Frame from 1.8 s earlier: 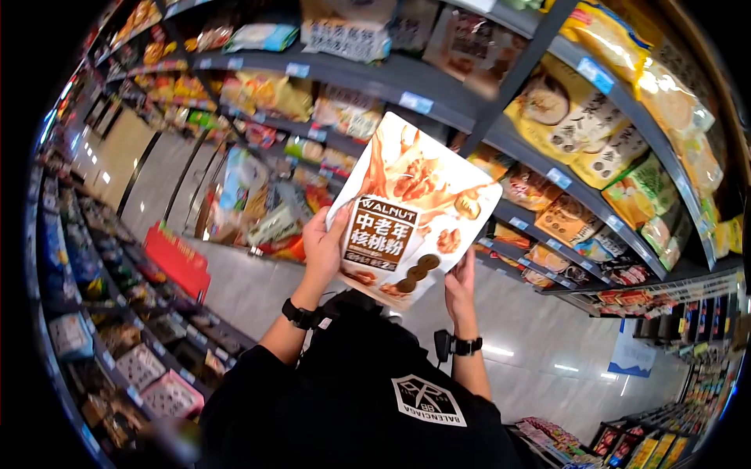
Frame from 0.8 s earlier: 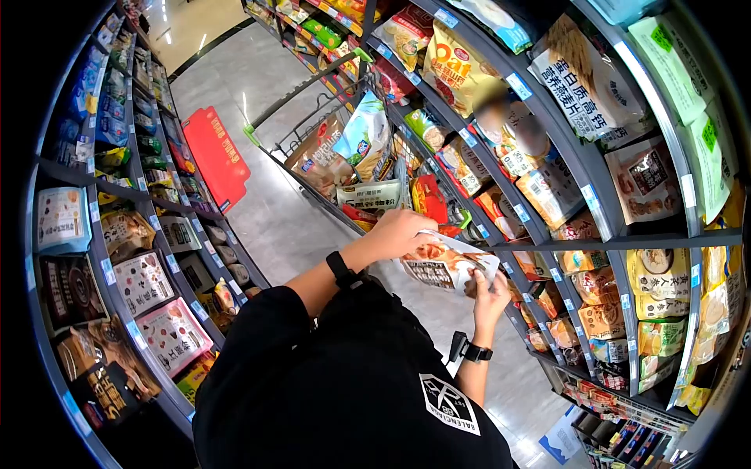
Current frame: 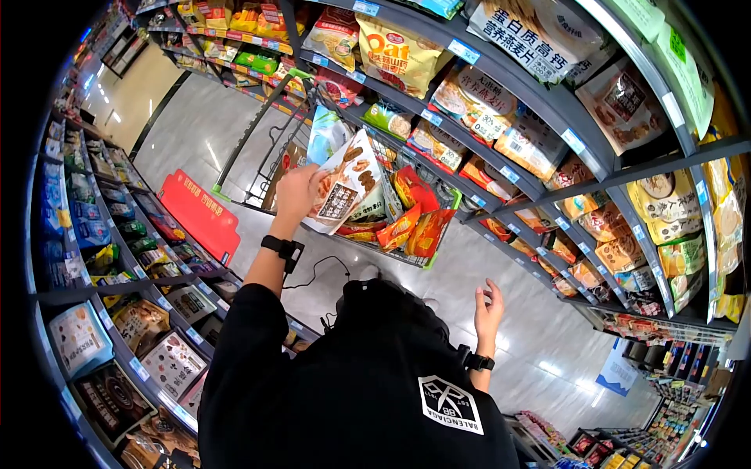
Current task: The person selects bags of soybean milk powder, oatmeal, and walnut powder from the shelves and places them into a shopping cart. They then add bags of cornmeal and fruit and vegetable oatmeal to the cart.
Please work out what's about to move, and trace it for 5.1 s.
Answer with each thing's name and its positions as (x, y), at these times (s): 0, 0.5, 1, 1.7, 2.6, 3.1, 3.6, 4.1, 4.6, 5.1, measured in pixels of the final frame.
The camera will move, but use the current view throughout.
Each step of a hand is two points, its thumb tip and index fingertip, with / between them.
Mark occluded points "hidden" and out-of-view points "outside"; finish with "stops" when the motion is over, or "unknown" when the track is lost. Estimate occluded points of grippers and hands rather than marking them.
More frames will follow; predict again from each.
white walnut powder bag: (344, 185) (346, 190) (337, 207) (351, 199) (496, 295) stops
shopping cart with green trim: (352, 185) (352, 185) (352, 185) (352, 185) (352, 185) (352, 185) (366, 216) (378, 243) (389, 258) (417, 268)
left hand: (323, 170)/(315, 172) (328, 171)/(322, 171) (311, 198)/(310, 191) (335, 190)/(334, 163) (500, 296)/(500, 279) (480, 297)/(478, 280) (432, 293)/(428, 275) (259, 237)/(238, 219) (275, 248)/(265, 245) (325, 283)/(308, 261)
right hand: (479, 287)/(485, 279) (473, 287)/(481, 278) (467, 293)/(474, 284) (484, 309)/(492, 300) (546, 326)/(551, 317) (534, 326)/(540, 315) (514, 316)/(518, 303) (499, 329)/(505, 317) (494, 355)/(502, 345) (526, 373)/(531, 363)

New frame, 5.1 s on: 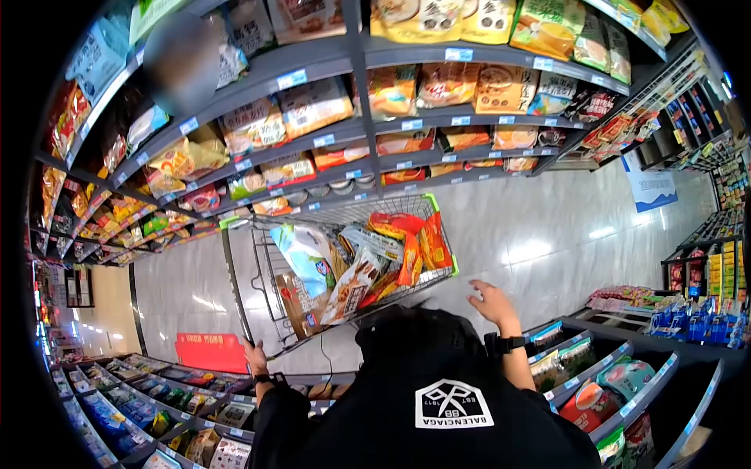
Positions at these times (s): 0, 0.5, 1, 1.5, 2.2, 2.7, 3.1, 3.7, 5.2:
shopping cart with green trim: (352, 267) (390, 237) (428, 212) (435, 207) (443, 205) stops
yellow ginseng oatmeal bag: (417, 18) (417, 18) (417, 18) outside (457, 91) (484, 133) (463, 156) (443, 174) (443, 174)
yellow ginseng oatmeal bag: (488, 20) (488, 20) (488, 20) (488, 20) (488, 20) (488, 20) (488, 20) (488, 20) (445, 86)
left hand: (260, 338)/(242, 332) (300, 310)/(285, 307) (323, 262)/(317, 270) (342, 255)/(328, 256) (443, 143)/(404, 123) (477, 174)/(458, 168) (451, 253)/(430, 245) (442, 253)/(423, 247) (438, 165)/(395, 142)
right hand: (469, 295)/(472, 280) (485, 263)/(485, 247) (502, 84)/(501, 75) outside (511, 66)/(511, 62) (519, 105)/(517, 103) (484, 128)/(482, 132) (466, 113)/(461, 109) (490, 102)/(491, 93)

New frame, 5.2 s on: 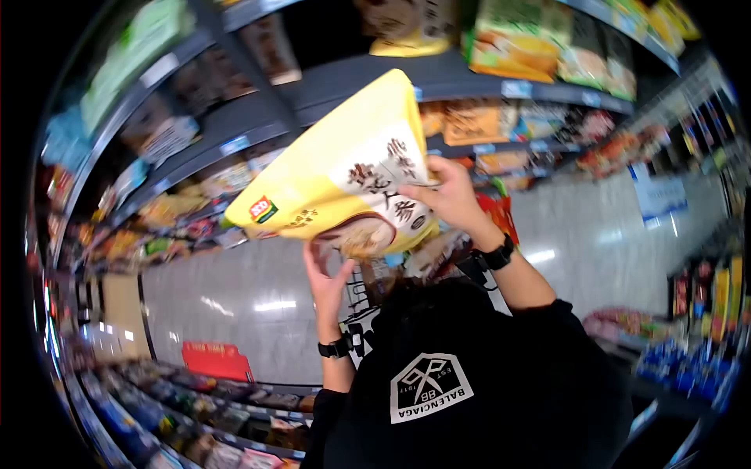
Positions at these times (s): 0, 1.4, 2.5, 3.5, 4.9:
yellow ginseng oatmeal bag: (346, 176) (457, 258) stops
green and yellow cornmeal bag: (516, 39) (516, 39) (518, 36) (499, 207) (428, 214)
left hand: (353, 258)/(314, 231) (432, 287)/(423, 290) (411, 281)/(400, 277) (470, 239)/(441, 222) (410, 213)/(403, 221)
right hand: (401, 190)/(407, 174) (477, 252)/(473, 239) (559, 37)/(557, 38) (547, 176)/(548, 173) (533, 300)/(539, 290)

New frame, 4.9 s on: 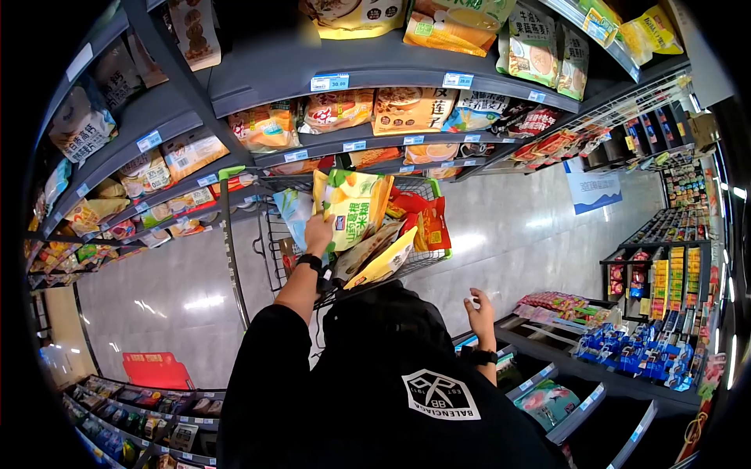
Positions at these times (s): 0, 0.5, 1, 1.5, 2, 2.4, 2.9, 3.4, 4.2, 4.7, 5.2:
green and yellow cornmeal bag: (352, 209) (348, 208) (370, 209) stops
pale green avocado oatmeal bag: (530, 45) (530, 45) (530, 45) (530, 45) (530, 45) (530, 45) (533, 55) (552, 66) (533, 156) (462, 188) (418, 197)
left hand: (333, 209)/(325, 218) (330, 231)/(323, 223) (393, 219)/(384, 210) (485, 233)/(475, 217) (479, 212)/(463, 199) (517, 110)/(510, 107) (525, 53)/(505, 47) (571, 72)/(557, 65) (543, 186)/(529, 176) (459, 233)/(441, 233) (457, 277)/(439, 275)
right hand: (466, 297)/(472, 286) (484, 293)/(487, 282) (521, 289)/(523, 279) (507, 254)/(507, 243) (520, 191)/(518, 174) (550, 99)/(551, 87) (560, 93)/(562, 80) (566, 99)/(565, 84) (544, 158)/(528, 139) (471, 180)/(462, 170) (443, 199)/(431, 190)

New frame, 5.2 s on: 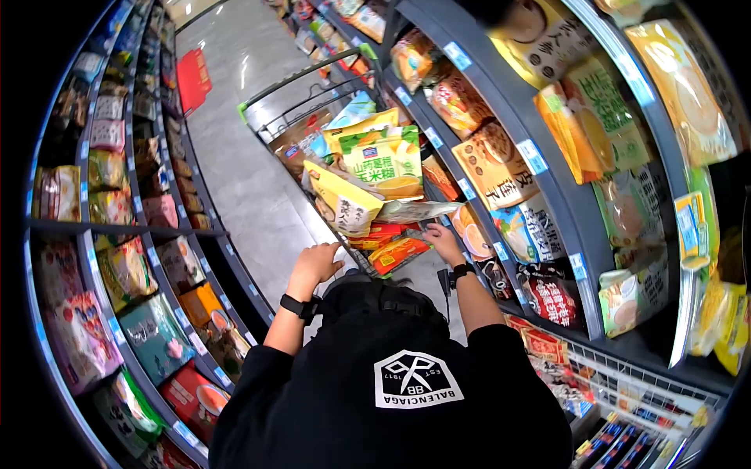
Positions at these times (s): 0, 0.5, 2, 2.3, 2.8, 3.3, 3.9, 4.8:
pale green avocado oatmeal bag: (634, 295) (634, 295) (599, 287) (495, 260) (401, 253) (385, 226) (384, 233) (392, 246)
left hand: (342, 261)/(338, 243) (401, 275)/(403, 255) (456, 286)/(458, 260) (455, 275)/(458, 244) (375, 266)/(376, 246) (362, 234)/(359, 239) (357, 254)/(351, 252) (344, 339)/(344, 331)
right hand: (422, 232)/(426, 221) (523, 296)/(525, 292) (589, 322)/(585, 320) (508, 308)/(508, 308) (435, 251)/(439, 251) (427, 287)/(431, 280) (457, 361)/(459, 356) (443, 399)/(444, 395)

